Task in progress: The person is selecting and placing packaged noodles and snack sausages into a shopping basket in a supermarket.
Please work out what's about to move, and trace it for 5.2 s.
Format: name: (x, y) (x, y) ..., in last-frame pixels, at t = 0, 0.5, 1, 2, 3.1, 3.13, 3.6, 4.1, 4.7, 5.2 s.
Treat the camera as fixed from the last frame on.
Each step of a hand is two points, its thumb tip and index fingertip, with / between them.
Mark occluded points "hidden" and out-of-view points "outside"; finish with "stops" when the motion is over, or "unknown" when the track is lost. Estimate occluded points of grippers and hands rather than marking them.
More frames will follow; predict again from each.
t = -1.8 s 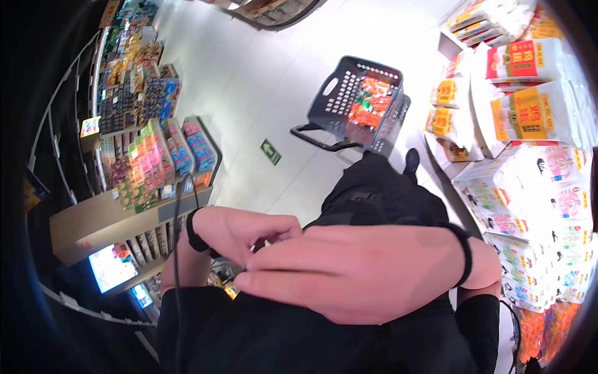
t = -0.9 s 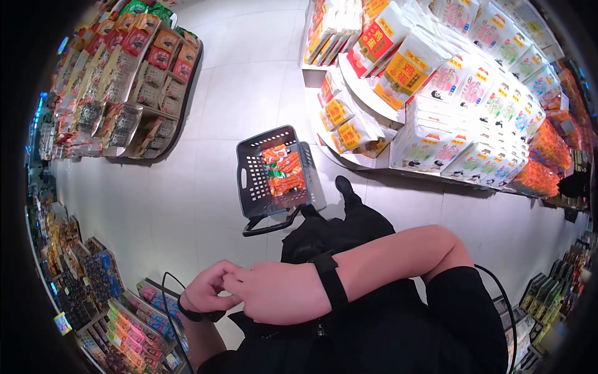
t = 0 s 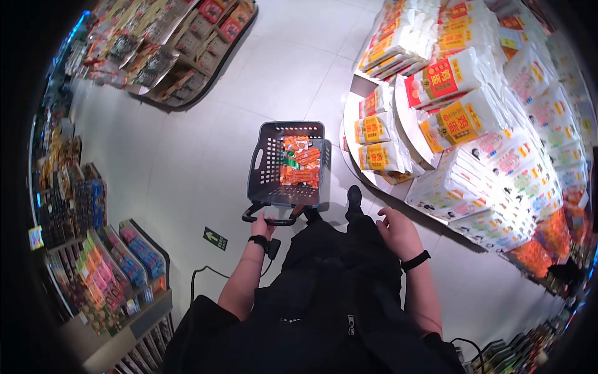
dark gray wheeled shopping basket: (288, 166) (288, 157) (269, 140) (264, 58) (315, 4) (317, 2) (345, 0) (358, 1) outside outside
left hand: (261, 212)/(266, 214) (269, 209)/(262, 211) (253, 183)/(245, 187) (216, 79)/(214, 84) outside outside outside outside outside outside
right hand: (381, 223)/(383, 218) (393, 199)/(393, 195) (339, 192)/(341, 189) (322, 80)/(322, 83) (335, 19)/(336, 23) (336, 17)/(337, 21) outside outside outside outside

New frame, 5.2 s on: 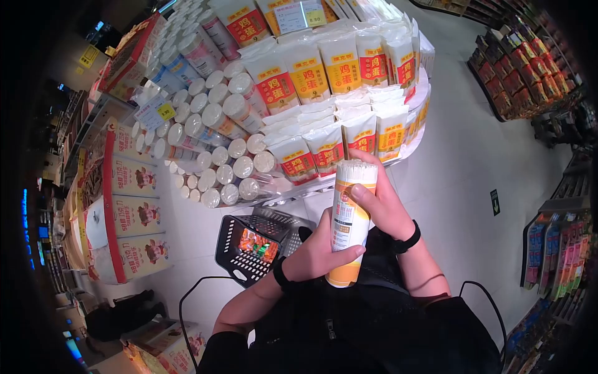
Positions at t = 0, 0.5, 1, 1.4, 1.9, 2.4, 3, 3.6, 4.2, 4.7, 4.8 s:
white and yellow noodle roll: (350, 223) (371, 201) (338, 184) (327, 210) (364, 209) (390, 208) (345, 216) (276, 185) (275, 185) (272, 183) (269, 187)
left hand: (362, 250)/(353, 215) (373, 188)/(350, 151) (333, 164)/(337, 153) (312, 174)/(313, 154) (352, 167)/(359, 152) (383, 173)/(380, 153) (317, 190)/(315, 167) (220, 248)/(223, 239) (207, 245)/(207, 236) (220, 206)/(204, 193) (219, 205)/(203, 192)
right hand: (351, 187)/(355, 152) (374, 177)/(368, 157) (332, 171)/(324, 157) (312, 176)/(315, 160) (361, 181)/(359, 151) (388, 184)/(391, 146) (327, 188)/(331, 155) (260, 194)/(265, 166) (258, 198)/(254, 176) (260, 201)/(250, 186) (257, 203)/(247, 185)

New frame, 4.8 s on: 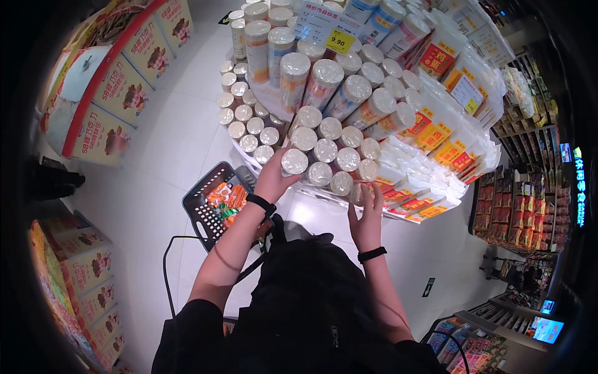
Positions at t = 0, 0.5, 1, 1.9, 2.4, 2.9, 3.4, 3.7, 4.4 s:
white and yellow noodle roll: (294, 163) (263, 158) (366, 264) (447, 267) (462, 269) (456, 273) (414, 274) (333, 238) (282, 165)
left hand: (302, 177)/(290, 149) (277, 168)/(261, 147) (379, 237)/(373, 212) (453, 300)/(460, 266) (465, 301)/(475, 272) (459, 304)/(455, 267) (418, 292)/(403, 266) (348, 266)/(335, 233) (290, 182)/(282, 155)
right hand: (353, 206)/(362, 187) (356, 209)/(373, 183) (409, 228)/(401, 202) (459, 244)/(453, 241) (474, 246)/(468, 242) (469, 247)/(466, 240) (429, 264)/(435, 238) (398, 233)/(398, 213) (356, 221)/(354, 216)

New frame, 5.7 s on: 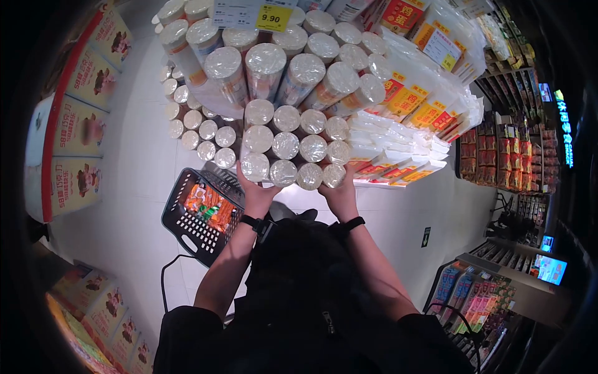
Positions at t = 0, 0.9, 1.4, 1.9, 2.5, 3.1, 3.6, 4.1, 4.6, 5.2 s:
white and yellow noodle roll: (227, 75) (227, 75) (227, 75) (227, 75) (227, 75) (227, 68) (208, 90) (171, 137) (333, 199) (413, 226)
left hand: (283, 185)/(242, 162) (293, 200)/(270, 189) (312, 198)/(328, 194) (283, 206)/(292, 199) (200, 192)/(208, 185) (243, 79)/(205, 65) (233, 85)/(200, 75) (156, 142)/(130, 116) (245, 187)/(278, 174) (456, 257)/(447, 220)
right hand: (317, 183)/(342, 161) (378, 205)/(386, 174) (417, 197)/(415, 192) (401, 196)/(397, 191) (344, 151)/(341, 140) (329, 178)/(328, 166) (336, 185)/(335, 173) (325, 184)/(320, 175) (423, 210)/(371, 181) (431, 215)/(410, 223)

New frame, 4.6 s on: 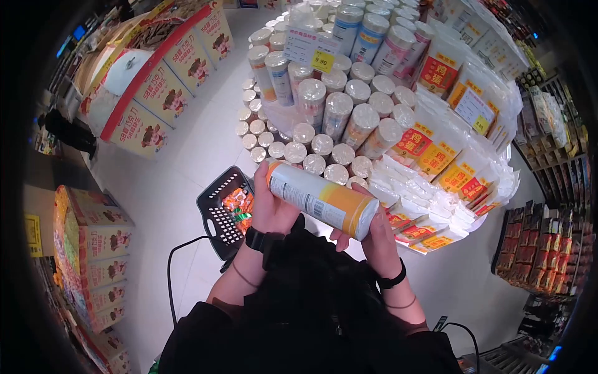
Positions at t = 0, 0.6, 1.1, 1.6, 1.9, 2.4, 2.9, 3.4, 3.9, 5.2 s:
white and yellow noodle roll: (322, 199) (391, 258) (418, 286) (426, 297) (427, 303) (416, 302) (402, 294) (329, 221) (248, 108) (306, 108)
left hand: (261, 162)/(288, 163) (414, 284)/(418, 248) (459, 331)/(459, 299) (463, 336)/(469, 315) (471, 337)/(471, 319) (462, 327)/(461, 321) (444, 318)/(444, 309) (353, 270)/(354, 232) (259, 116)/(251, 100) (294, 115)/(291, 102)
right hand: (381, 213)/(352, 188) (424, 266)/(398, 264) (439, 279)/(419, 277) (448, 280)/(430, 278) (448, 281)/(432, 278) (448, 282)/(429, 277) (429, 276)/(411, 274) (376, 237)/(339, 241) (302, 199)/(297, 195) (296, 183)/(292, 181)

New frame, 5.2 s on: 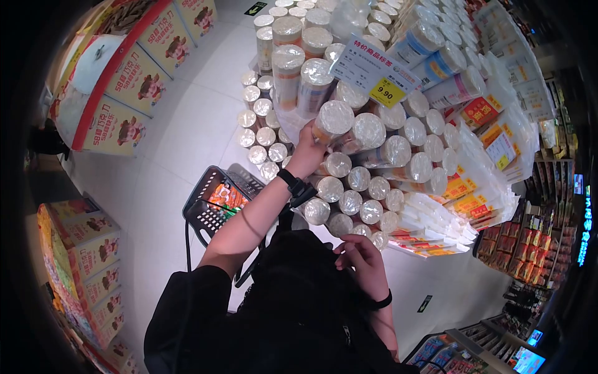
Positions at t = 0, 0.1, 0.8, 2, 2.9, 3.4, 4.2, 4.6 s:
white and orange noodle roll: (287, 74) (287, 74) (287, 74) (273, 77) (286, 70) (288, 66) (288, 78) (288, 78)
left hand: (326, 141)/(321, 121) (323, 140)/(315, 118) (332, 145)/(319, 104) (286, 92)/(272, 73) (291, 101)/(283, 85) (285, 101)/(275, 84) (256, 268)/(251, 255) (245, 275)/(243, 266)
right hand: (350, 245)/(342, 239) (351, 246)/(343, 238) (348, 246)/(341, 239) (352, 251)/(346, 244) (350, 248)/(345, 241) (349, 248)/(344, 240) (336, 291)/(330, 283) (327, 321)/(322, 314)

